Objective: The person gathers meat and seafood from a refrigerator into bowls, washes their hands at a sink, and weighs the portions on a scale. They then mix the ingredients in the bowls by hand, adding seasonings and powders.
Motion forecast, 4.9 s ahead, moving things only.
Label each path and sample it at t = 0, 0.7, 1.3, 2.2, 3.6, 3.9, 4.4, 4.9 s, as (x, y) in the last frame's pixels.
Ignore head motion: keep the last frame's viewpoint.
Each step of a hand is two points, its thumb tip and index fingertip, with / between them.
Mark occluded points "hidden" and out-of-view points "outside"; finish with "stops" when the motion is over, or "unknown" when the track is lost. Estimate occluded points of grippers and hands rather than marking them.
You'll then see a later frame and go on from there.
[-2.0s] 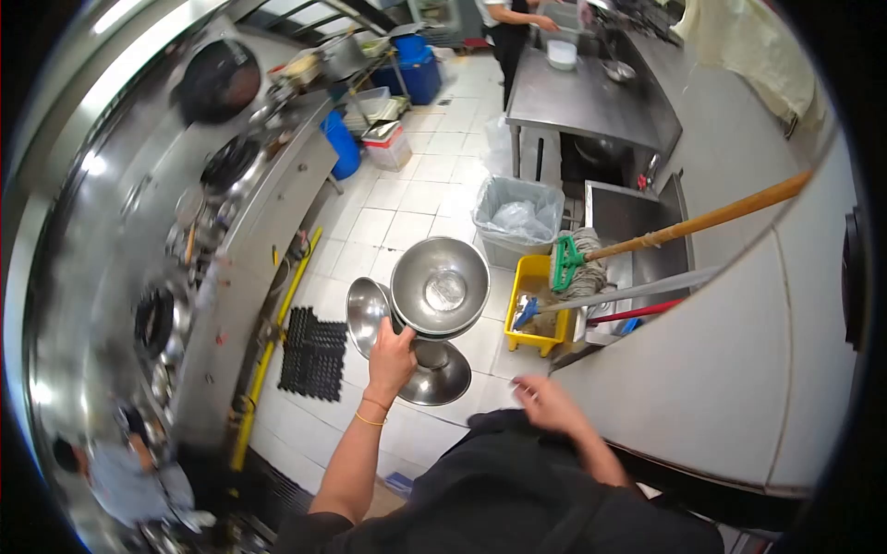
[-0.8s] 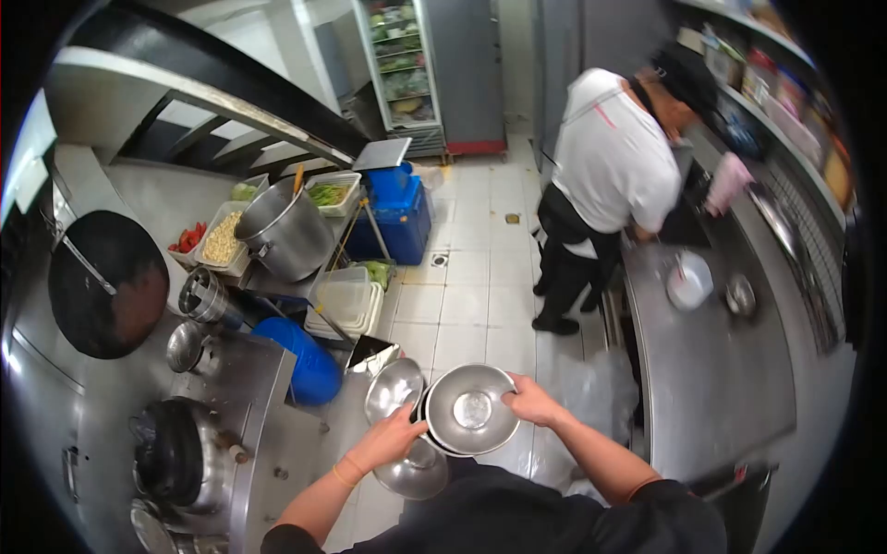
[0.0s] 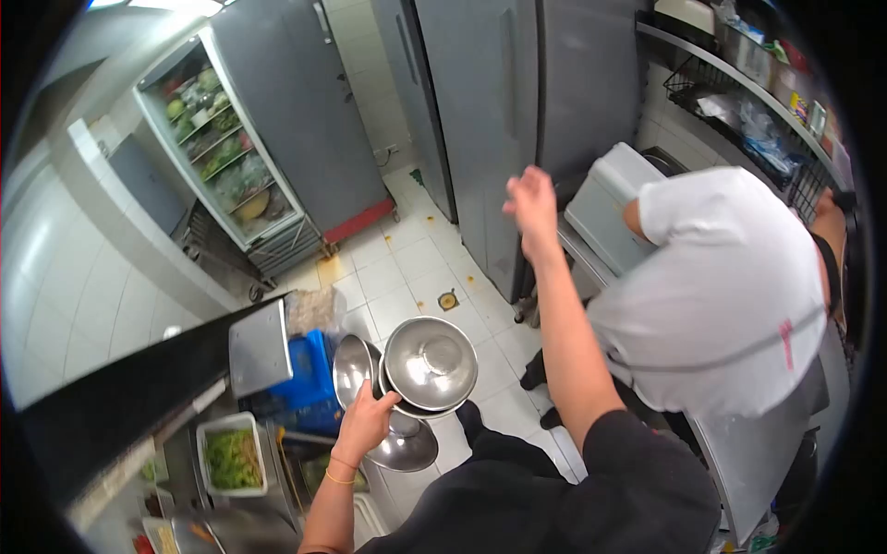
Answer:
small steel bowl: (431, 363) (366, 184) (357, 199) (345, 220) (495, 172) stops
steel bowl: (427, 371) (360, 187) (351, 201) (339, 223) hidden hidden hidden hidden
steel bowl: (353, 370) (326, 178) (318, 189) (308, 204) (460, 166) (460, 165) stops
steel bowl: (402, 442) (335, 224) (302, 224) (305, 240) (455, 196) (454, 194) stops
gray refrigerator door: (485, 132) (457, 78) (385, 79) stops
left hand: (388, 404)/(397, 395) (336, 202)/(343, 196) (304, 205)/(306, 201) (308, 228)/(317, 222) (468, 183)/(475, 179) (469, 181)/(474, 177) (464, 182)/(471, 179) (463, 177)/(472, 172)
right hand: (509, 174)/(524, 166) (471, 142)/(480, 143) (515, 155)/(527, 151) (522, 177)/(535, 165) (503, 159)/(504, 152) (513, 155)/(516, 152) (500, 168)/(504, 164) (510, 147)/(507, 147)

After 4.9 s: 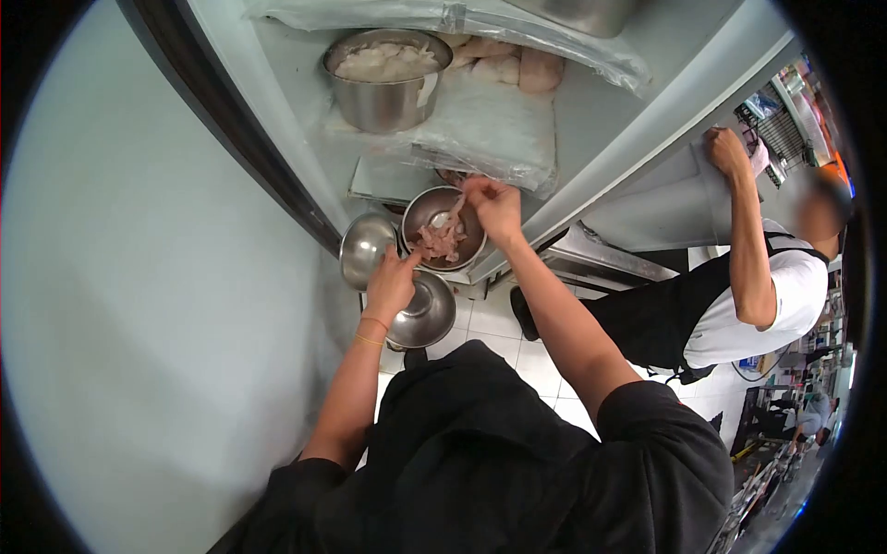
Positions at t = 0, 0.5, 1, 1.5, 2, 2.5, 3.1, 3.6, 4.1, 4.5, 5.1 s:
small steel bowl: (443, 227) (448, 234) (468, 270) (489, 278) (442, 246) (435, 232) (438, 231) (445, 243) (436, 235) (437, 234) (444, 246)
steel bowl: (367, 251) (371, 247) (394, 265) (417, 262) (369, 263) (361, 252) stops
steel bowl: (419, 309) (414, 313) (422, 338) (434, 340) (410, 324) (406, 313) (406, 310) (406, 319) (404, 315) (402, 314) (403, 323)
portion of raw meat strips: (439, 240) (437, 249) (457, 285) (465, 294) (439, 266) (434, 252) (437, 251) (442, 258) (435, 253) (434, 251) (440, 260)
left hand: (410, 271)/(417, 254) (405, 273)/(417, 261) (419, 299)/(434, 292) (436, 302)/(451, 297) (410, 286)/(413, 273) (404, 273)/(407, 261) (405, 271)/(409, 258) (399, 278)/(414, 266) (401, 276)/(406, 262) (397, 274)/(406, 261) (396, 283)/(412, 270)
right hand: (470, 186)/(465, 188) (455, 246)/(448, 225) (474, 267)/(473, 251) (479, 293)/(469, 276) (467, 186)/(467, 178) (470, 170)/(468, 163) (470, 173)/(468, 173) (454, 225)/(446, 203) (476, 160)/(472, 145) (482, 171)/(480, 166) (453, 240)/(445, 226)

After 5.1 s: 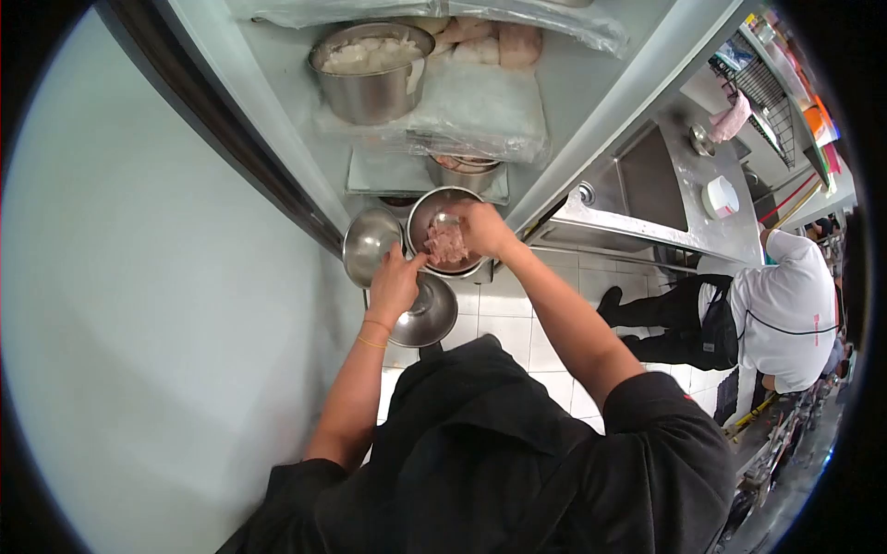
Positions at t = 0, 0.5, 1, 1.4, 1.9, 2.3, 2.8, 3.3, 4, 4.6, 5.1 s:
small steel bowl: (449, 230) (472, 206) (486, 61) stops
steel bowl: hidden (437, 248) (458, 234) (502, 153) outside (540, 10) (515, 95) (475, 70) (502, 68) (518, 170) (532, 170)
steel bowl: (373, 247) (363, 257) (357, 233) (323, 124) (288, 3) outside (329, 82) (366, 63) (327, 74) (420, 114) (432, 121)
steel bowl: (420, 310) (421, 323) (412, 331) (402, 309) (443, 147) (445, 184) (448, 252) (436, 242) (448, 237) (463, 291) (468, 289)
portion of raw meat strips: (446, 244) (468, 218) (492, 70) stops
portion of raw meat slices: hidden hidden hidden hidden outside (544, 38) (514, 112) (481, 95) (506, 92) (530, 185) (540, 189)
left hand: (409, 272)/(422, 256) (404, 282)/(414, 271) (400, 280)/(413, 262) (388, 215)/(412, 193) (422, 31)/(422, 2) (440, 64)/(446, 30) (404, 162)/(437, 142) (391, 152)/(412, 120) (414, 140)/(428, 113) (445, 205)/(470, 181) (452, 213)/(476, 194)
right hand: (459, 222)/(449, 210) (515, 186)/(518, 182) outside outside outside outside outside outside unknown

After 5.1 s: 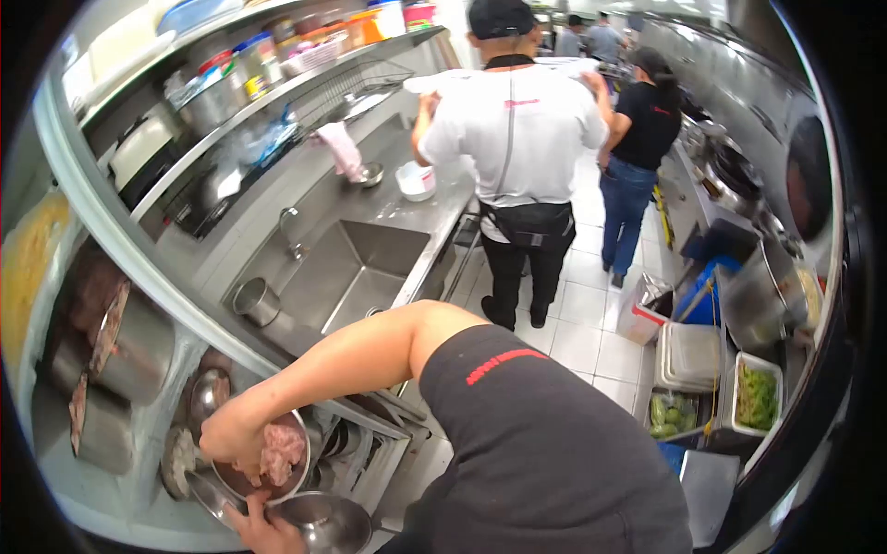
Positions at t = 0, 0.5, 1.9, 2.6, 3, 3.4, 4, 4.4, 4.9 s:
steel bowl: (263, 453) (269, 471) (280, 478) (310, 473) (302, 472) (300, 479) (290, 483) (284, 489) (279, 494)
steel bowl: (212, 500) (240, 532) (254, 536) (286, 523) (276, 525) (275, 533) (269, 539) (265, 547) (261, 552)
steel bowl: (322, 526) (332, 529) (338, 527) (361, 520) (358, 525) (358, 534) (352, 537) (348, 542) (341, 546)
portion of raw meat slices: (279, 452) (265, 478) (277, 492) (322, 480) (316, 481) (313, 487) (304, 493) (297, 498) (294, 504)
left hand: (270, 513)/(261, 498) (291, 528)/(284, 511) (302, 530)/(295, 515) (326, 518)/(322, 506) (323, 523)/(317, 509) (317, 527)/(311, 512) (312, 532)/(305, 517) (308, 538)/(301, 524) (305, 545)/(297, 531)
right hand: (255, 472)/(239, 459) (251, 455)/(238, 468) (295, 479)/(276, 503) (275, 460)/(270, 468) (206, 446)/(197, 449) (124, 293)/(119, 284) (122, 298)/(119, 283) (121, 299)/(122, 282) (102, 272)/(96, 269)

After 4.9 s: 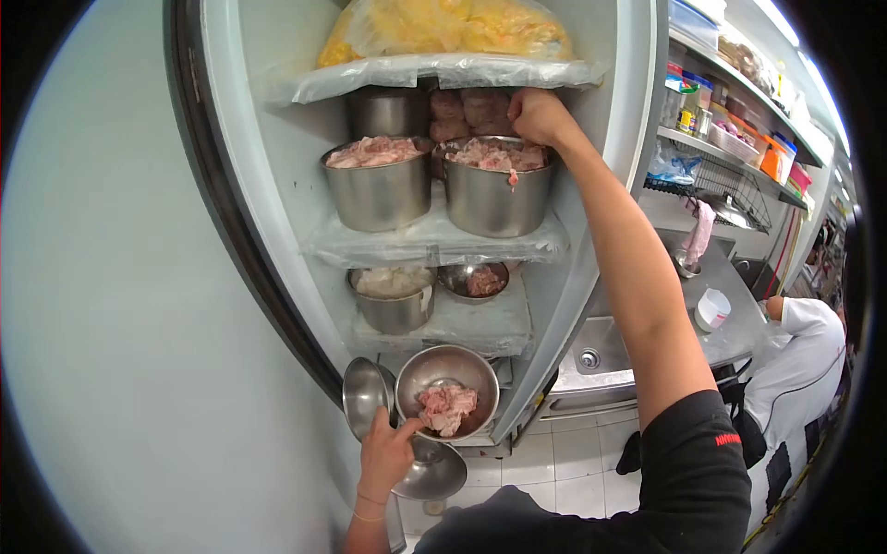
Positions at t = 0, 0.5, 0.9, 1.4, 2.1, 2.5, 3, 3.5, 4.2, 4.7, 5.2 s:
steel bowl: (448, 392) (447, 393) (452, 394) (448, 392) (444, 395) (445, 398) (461, 393) (452, 347) (440, 283) stops
steel bowl: (366, 399) (363, 400) (367, 401) (360, 401) (362, 399) (376, 400) (389, 397) (399, 381) (388, 336) stops
steel bowl: (427, 467) (425, 469) (430, 470) (426, 470) (425, 471) (430, 471) (443, 463) (418, 458) (393, 418) stops
portion of raw meat slices: (446, 409) (444, 408) (447, 408) (443, 408) (445, 409) (450, 416) (467, 405) (463, 350) (458, 275) stops
left hand: (404, 435)/(418, 424) (405, 436)/(419, 423) (406, 435)/(423, 423) (403, 435)/(417, 424) (404, 433)/(415, 424) (411, 437)/(424, 426) (419, 434)/(436, 418) (396, 423)/(406, 412) (378, 381)/(386, 373) stops
right hand: (520, 117)/(513, 107) (477, 165)/(457, 158) (475, 172)/(454, 158) (475, 171)/(470, 163) (503, 110)/(507, 116) (459, 398)/(449, 376) (503, 362)/(513, 357) (435, 275)/(436, 278) (396, 293)/(384, 279) (406, 294)/(385, 284) (392, 294)/(387, 289)

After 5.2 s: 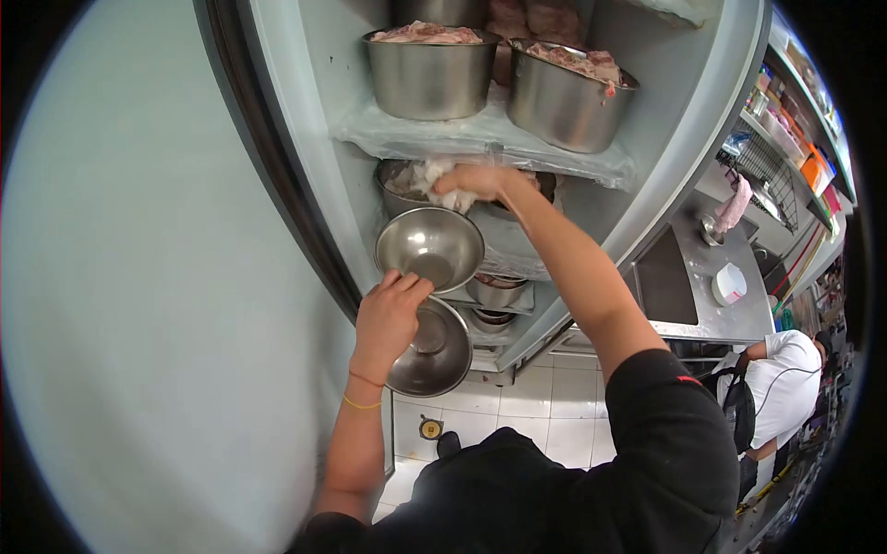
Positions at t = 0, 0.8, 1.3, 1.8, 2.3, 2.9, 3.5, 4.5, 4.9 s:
steel bowl: (430, 249) (437, 270) (435, 266) (476, 281) (479, 280) (446, 266) stops
steel bowl: (424, 346) (433, 359) (429, 355) (456, 362) (457, 365) (428, 357) stops
portion of white squid pieces: (449, 188) (438, 270) (437, 268) (470, 290) (462, 281) (447, 279) stops
left hand: (412, 297)/(422, 292) (421, 322)/(429, 316) (419, 319)/(426, 310) (453, 329)/(460, 322) (453, 329)/(462, 325) (422, 316)/(431, 310) (423, 310)/(433, 306) (420, 318)/(429, 312) (422, 311)/(430, 305)
right hand: (434, 196)/(426, 191) (466, 190)/(471, 177) (486, 172)/(473, 178) (493, 284)/(460, 268) (479, 276)/(462, 268) (439, 172)/(431, 167) (466, 145)/(461, 146) (450, 168)/(452, 169) (477, 161)/(469, 157)

